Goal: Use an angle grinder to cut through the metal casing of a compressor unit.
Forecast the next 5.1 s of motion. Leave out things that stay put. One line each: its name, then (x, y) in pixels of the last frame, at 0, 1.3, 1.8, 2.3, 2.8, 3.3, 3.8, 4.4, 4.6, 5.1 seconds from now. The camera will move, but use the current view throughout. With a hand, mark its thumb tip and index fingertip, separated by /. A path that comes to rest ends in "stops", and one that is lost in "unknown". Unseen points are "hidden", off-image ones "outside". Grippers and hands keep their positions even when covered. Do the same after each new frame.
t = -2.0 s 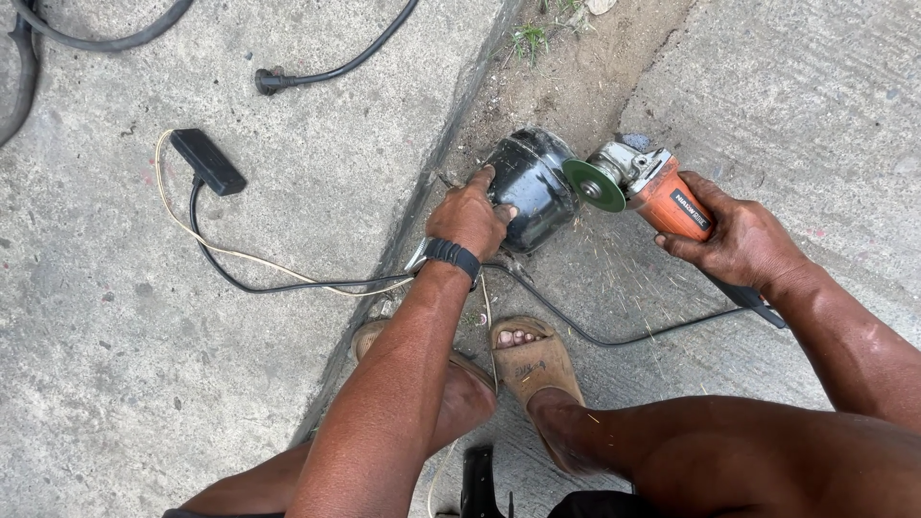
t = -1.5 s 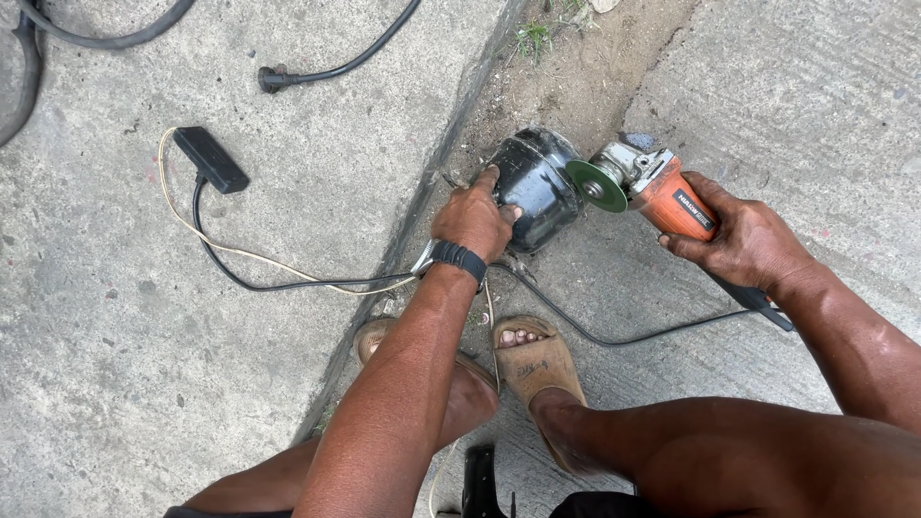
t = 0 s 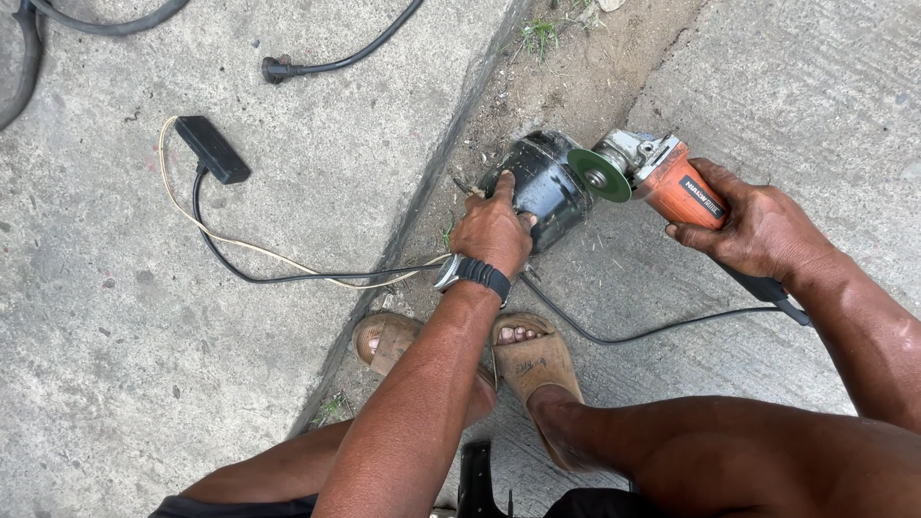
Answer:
orange and black angle grinder: (691, 199) (696, 192) (690, 187) (693, 198) (691, 200) (699, 236) (701, 210) (689, 187) (689, 191) (697, 199)
left hand: (531, 219)/(507, 175) (544, 227)/(516, 180) (543, 228)/(518, 183) (540, 228)/(515, 182) (539, 227)/(512, 180) (538, 222)/(510, 176) (545, 229)/(517, 182) (547, 232)/(521, 185) (549, 233)/(523, 188) (552, 241)/(527, 194)
right hand: (679, 235)/(687, 163) (688, 232)/(691, 156) (678, 224)/(688, 147) (683, 237)/(692, 163) (681, 237)/(689, 166) (689, 268)/(695, 205) (689, 244)/(695, 177) (679, 225)/(686, 149) (678, 232)/(687, 155) (687, 239)/(697, 162)

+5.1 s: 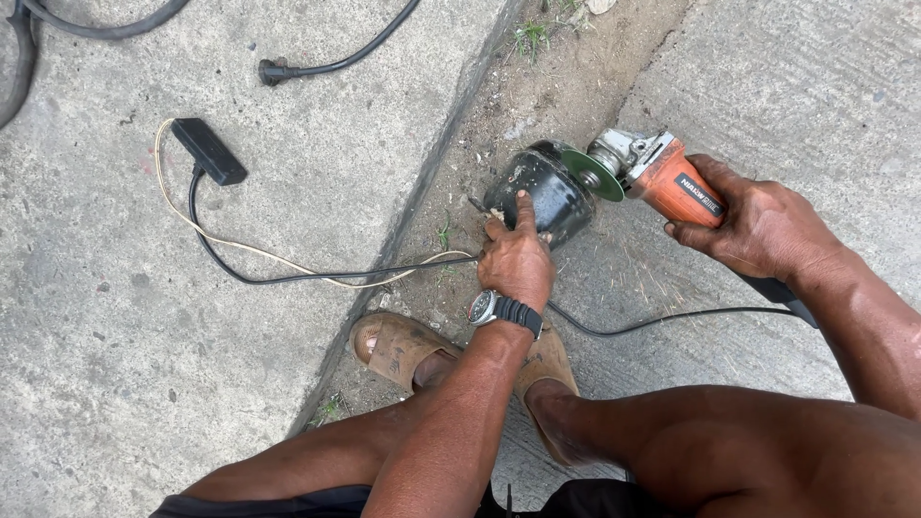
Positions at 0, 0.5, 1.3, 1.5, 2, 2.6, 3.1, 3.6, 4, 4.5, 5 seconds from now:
orange and black angle grinder: (686, 196) (688, 203) (708, 212) (723, 212) (694, 204) (681, 190) stops
right hand: (678, 235)/(686, 160) (676, 239)/(691, 165) (697, 247)/(708, 170) (710, 249)/(723, 176) (685, 240)/(693, 170) (673, 231)/(680, 157) (669, 229)/(680, 153) (674, 232)/(683, 157) stops

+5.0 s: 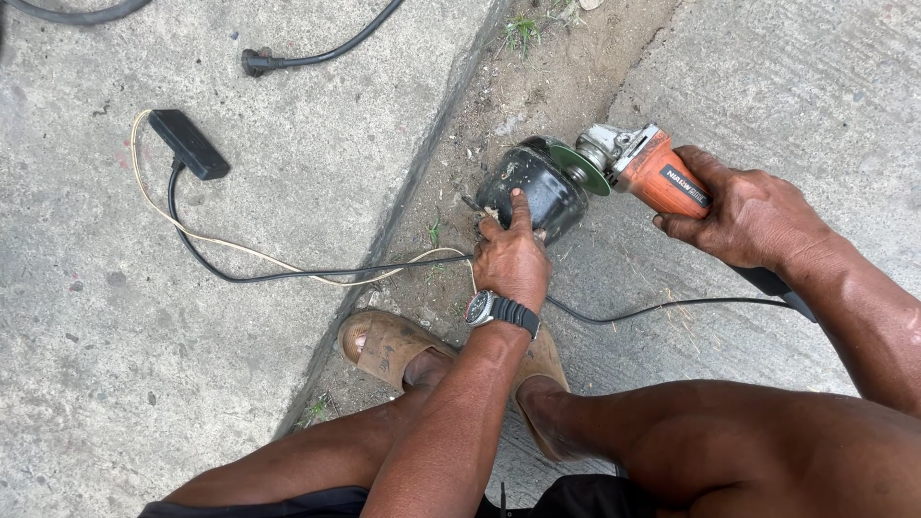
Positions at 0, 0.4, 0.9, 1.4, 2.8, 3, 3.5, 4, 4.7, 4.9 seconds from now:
orange and black angle grinder: (672, 187) (672, 181) (670, 179) (664, 175) (685, 205) (675, 197) (662, 198) (677, 231) (749, 313) (759, 337)
black round compressor unit: (535, 191) (536, 190) (536, 191) (536, 191) (540, 198) (540, 199) (547, 209) (544, 205) (550, 201) (550, 199)
left hand: (535, 239)/(516, 192) (537, 240)/(516, 192) (536, 239)/(517, 193) (538, 239)/(517, 192) (543, 254)/(525, 205) (546, 256)/(526, 207) (544, 275)/(536, 219) (528, 261)/(524, 203) (525, 264)/(532, 204) (533, 241)/(523, 197)
right hand: (665, 227)/(674, 157) (664, 221)/(671, 150) (664, 219)/(671, 149) (658, 215)/(665, 149) (673, 244)/(687, 173) (665, 237)/(679, 167) (651, 237)/(665, 169) (661, 266)/(689, 198) (723, 337)/(765, 287) (738, 351)/(783, 316)

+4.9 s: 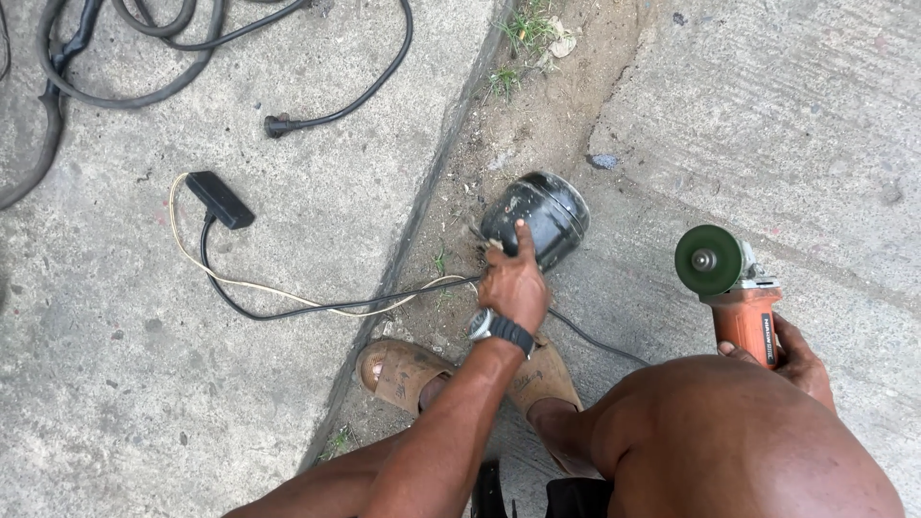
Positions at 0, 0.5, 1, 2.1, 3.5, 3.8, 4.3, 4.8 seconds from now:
orange and black angle grinder: (745, 331) (873, 136) (390, 177) (271, 217) outside (17, 413) (49, 398) (55, 396)
black round compressor unit: (537, 220) (521, 238) (521, 238) (521, 238) (500, 217) stops
left hand: (527, 260)/(514, 222) (611, 254)/(586, 135) (496, 416)/(351, 253) (215, 394)/(233, 202) outside/(14, 355) outside/(31, 351) outside/(54, 340) outside/(54, 340)
right hand: (726, 345)/(767, 310) (851, 150)/(898, 110) unknown

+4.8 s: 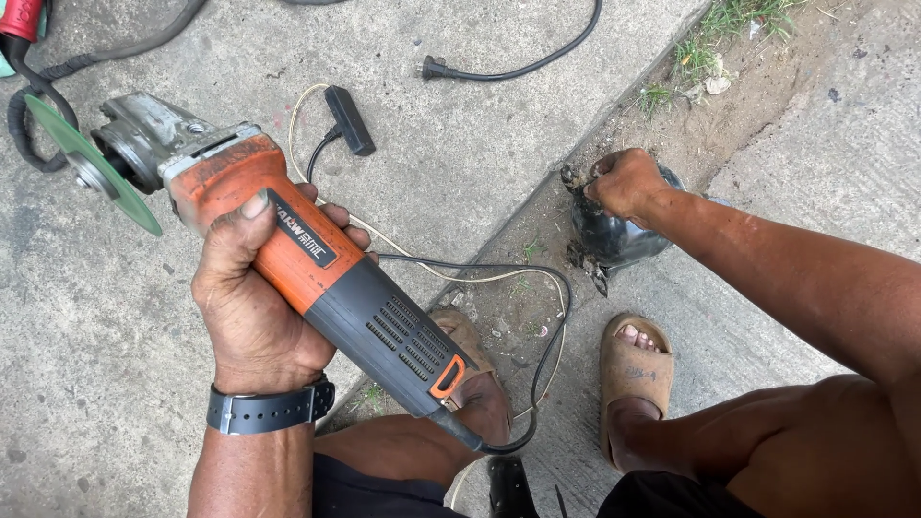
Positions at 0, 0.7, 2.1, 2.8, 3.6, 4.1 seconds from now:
orange and black angle grinder: (291, 249) (301, 245) (275, 222) (255, 257) (291, 247) (243, 249)
black round compressor unit: (623, 222) (654, 230) (830, 271) (853, 264) (864, 217) (856, 224)
left hand: (264, 207)/(294, 193) (270, 207)/(314, 197) (273, 141)/(295, 180) (243, 205)/(281, 221) (300, 186)/(337, 183) (217, 220)/(269, 215)
right hand: (589, 196)/(594, 173) (663, 248)/(657, 245) (798, 265)/(793, 259) (903, 243)/(919, 194) outside outside

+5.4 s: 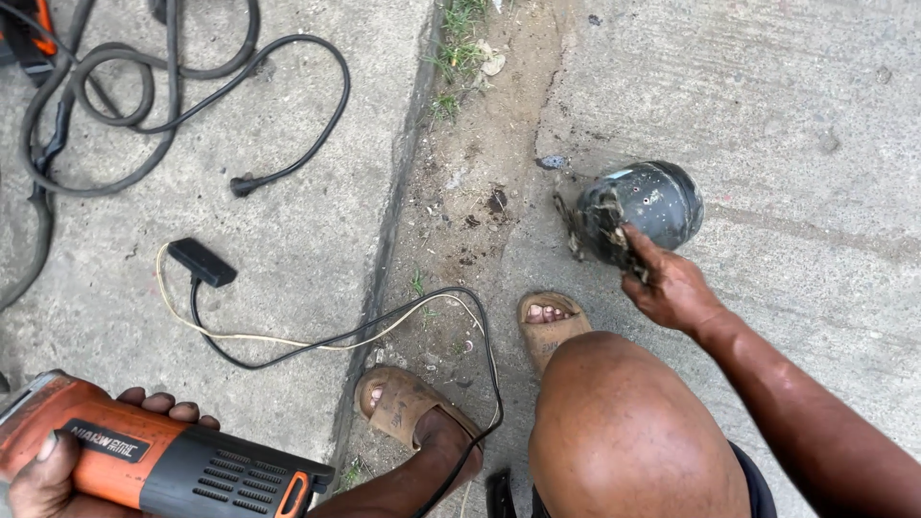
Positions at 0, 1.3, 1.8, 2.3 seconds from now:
orange and black angle grinder: (115, 452) (15, 515) (19, 515) outside
left hand: (59, 446)/(124, 402) outside/(44, 461) outside/(45, 459) outside/(41, 463)
right hand: (628, 276)/(630, 219) (651, 258)/(634, 219) (632, 236)/(639, 218) (684, 248)/(661, 228)

